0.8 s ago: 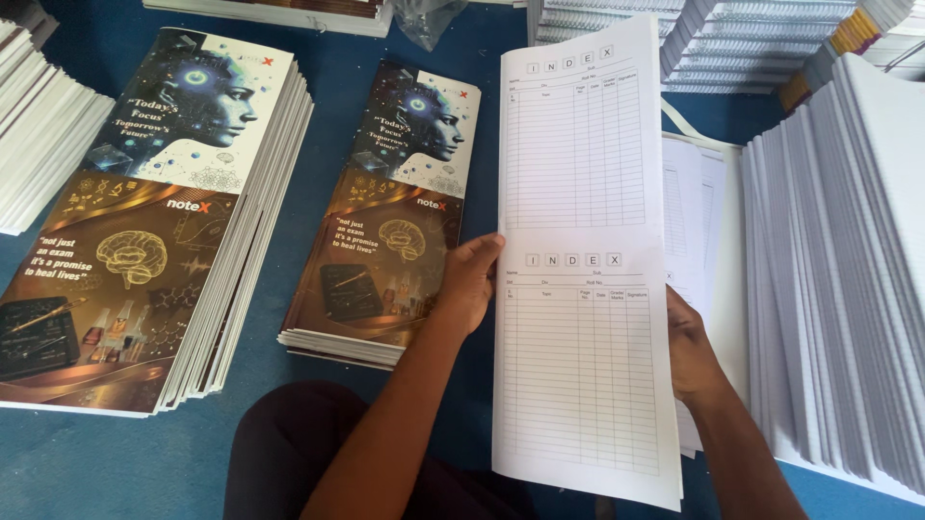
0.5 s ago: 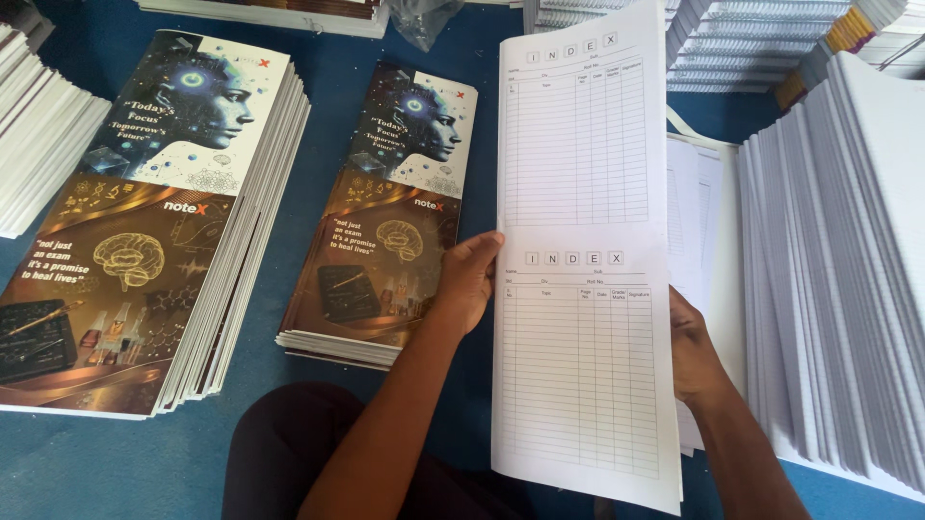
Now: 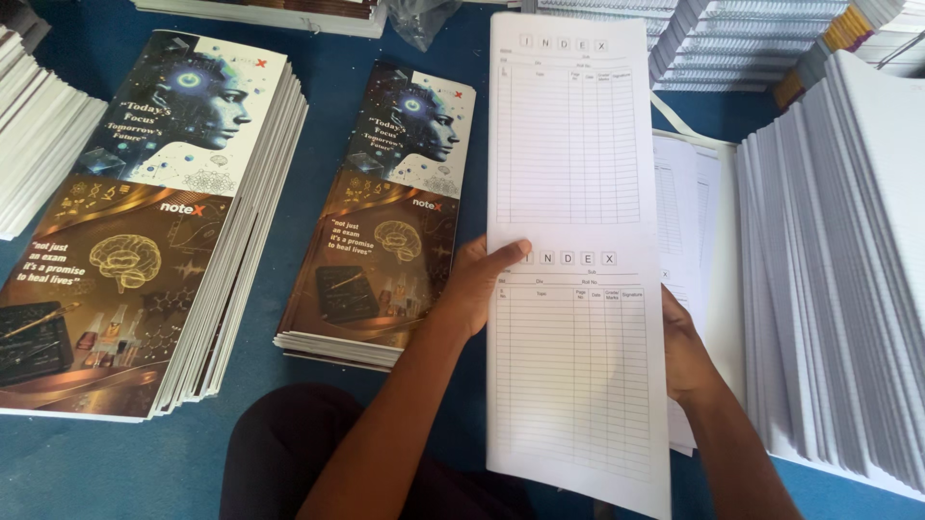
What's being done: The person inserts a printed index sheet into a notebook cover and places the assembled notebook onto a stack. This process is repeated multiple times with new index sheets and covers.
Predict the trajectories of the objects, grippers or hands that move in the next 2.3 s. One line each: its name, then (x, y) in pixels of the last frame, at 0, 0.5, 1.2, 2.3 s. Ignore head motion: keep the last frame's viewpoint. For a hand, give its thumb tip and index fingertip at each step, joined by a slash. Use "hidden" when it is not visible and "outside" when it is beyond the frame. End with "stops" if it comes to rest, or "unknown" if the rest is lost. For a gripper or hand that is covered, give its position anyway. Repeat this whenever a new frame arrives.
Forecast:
folded white index sheet with inner pages: (575, 260) (623, 273) (606, 261) (593, 297)
left hand: (528, 244)/(532, 241) (558, 266)/(566, 253) (553, 258)/(558, 246) (543, 321)/(541, 315)
right hand: (617, 310)/(613, 278) (691, 278)/(659, 264) (641, 289)/(653, 262) (616, 325)/(618, 336)

